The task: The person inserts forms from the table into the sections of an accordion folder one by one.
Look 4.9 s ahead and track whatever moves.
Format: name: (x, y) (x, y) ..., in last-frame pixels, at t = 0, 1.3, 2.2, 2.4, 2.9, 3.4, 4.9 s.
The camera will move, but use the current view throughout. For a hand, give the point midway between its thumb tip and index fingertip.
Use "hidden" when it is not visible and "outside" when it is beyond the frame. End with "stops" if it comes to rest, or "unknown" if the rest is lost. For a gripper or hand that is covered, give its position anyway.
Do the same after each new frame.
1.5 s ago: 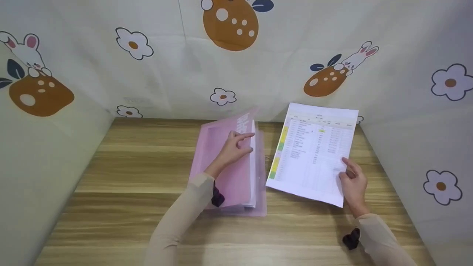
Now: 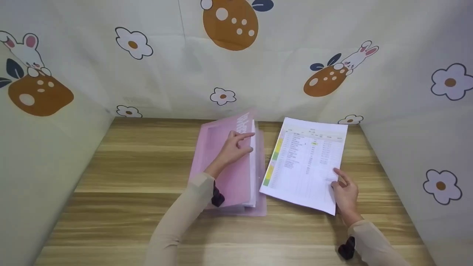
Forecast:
printed white paper form: (305, 165) (292, 169) (279, 172) (276, 173) (268, 174) (266, 168) (264, 163)
right hand: (332, 178) (310, 184) (296, 187) (294, 186) (291, 184) (286, 176) (272, 166)

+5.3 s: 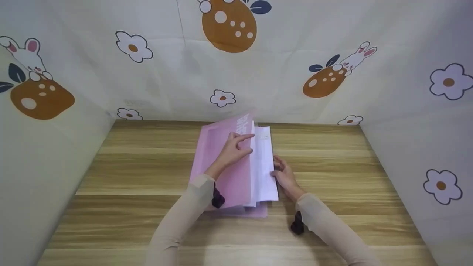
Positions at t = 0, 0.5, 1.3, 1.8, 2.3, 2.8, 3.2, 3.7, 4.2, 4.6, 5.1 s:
right hand: (270, 167) (267, 168) (261, 169) (257, 165) stops

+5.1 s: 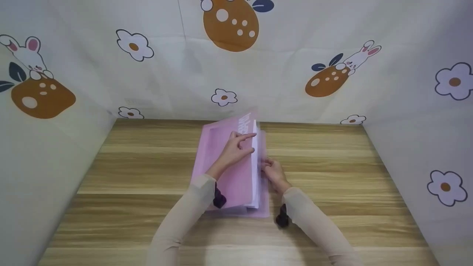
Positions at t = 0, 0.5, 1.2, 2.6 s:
left hand: (251, 143) (251, 144) (253, 145) (258, 159)
right hand: (258, 165) (264, 162) (278, 155) (289, 158)

